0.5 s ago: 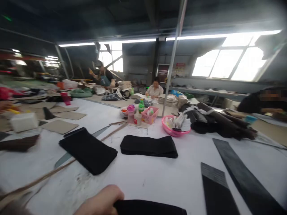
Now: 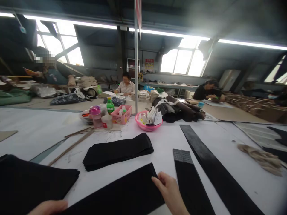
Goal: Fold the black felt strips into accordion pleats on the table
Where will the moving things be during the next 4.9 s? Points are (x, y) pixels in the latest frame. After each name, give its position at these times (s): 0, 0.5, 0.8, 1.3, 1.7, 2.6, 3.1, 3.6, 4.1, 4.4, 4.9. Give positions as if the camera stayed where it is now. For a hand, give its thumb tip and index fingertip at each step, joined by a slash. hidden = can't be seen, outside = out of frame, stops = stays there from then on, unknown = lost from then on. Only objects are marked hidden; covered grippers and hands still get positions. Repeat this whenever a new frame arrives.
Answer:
thin bundle of black felt strips: (114, 196) (113, 146) (117, 148) hidden hidden hidden hidden hidden hidden hidden hidden
stack of black felt strips: (119, 151) (119, 151) (119, 151) (124, 148) stops
right hand: (153, 177)/(161, 187) (144, 136)/(146, 139) (144, 137)/(147, 138) (151, 138)/(151, 140) (153, 146)/(151, 145) (151, 145)/(147, 142) (157, 151)/(153, 148) (155, 152)/(153, 149) (154, 153)/(151, 148) (153, 151)/(149, 145) (149, 150)/(146, 143)

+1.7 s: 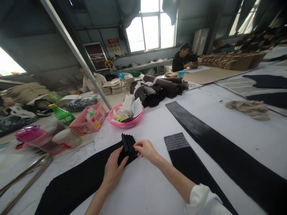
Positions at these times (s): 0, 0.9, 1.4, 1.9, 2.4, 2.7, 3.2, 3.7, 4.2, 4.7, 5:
left hand: (126, 157)/(124, 147) (123, 154)/(123, 150) (122, 154)/(122, 151) (122, 154)/(122, 150) (121, 154)/(122, 151) (121, 154)/(122, 152) (120, 154)/(122, 150) (124, 156)/(122, 150) (121, 154)/(120, 156) stops
right hand: (136, 148)/(133, 148) (131, 149)/(126, 148) (143, 151)/(138, 149) (141, 153)/(137, 150) (140, 156)/(134, 151) (136, 156)/(131, 149) (130, 157)/(125, 148) (129, 157)/(124, 148) (130, 162)/(130, 156) (137, 161)/(140, 153) (138, 160)/(139, 152)

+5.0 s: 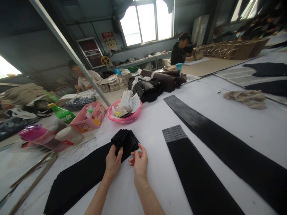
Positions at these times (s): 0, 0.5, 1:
right hand: (137, 152)/(138, 144) (130, 153)/(131, 145) (129, 152)/(128, 145)

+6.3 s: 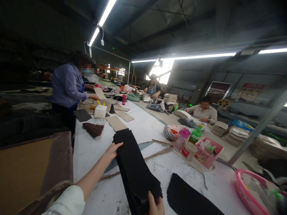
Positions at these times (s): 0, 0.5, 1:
left hand: (124, 142)/(124, 141) (120, 141)/(117, 139) (130, 145)/(129, 138)
right hand: (151, 190)/(151, 198) (149, 189)/(155, 190) (142, 190)/(146, 176)

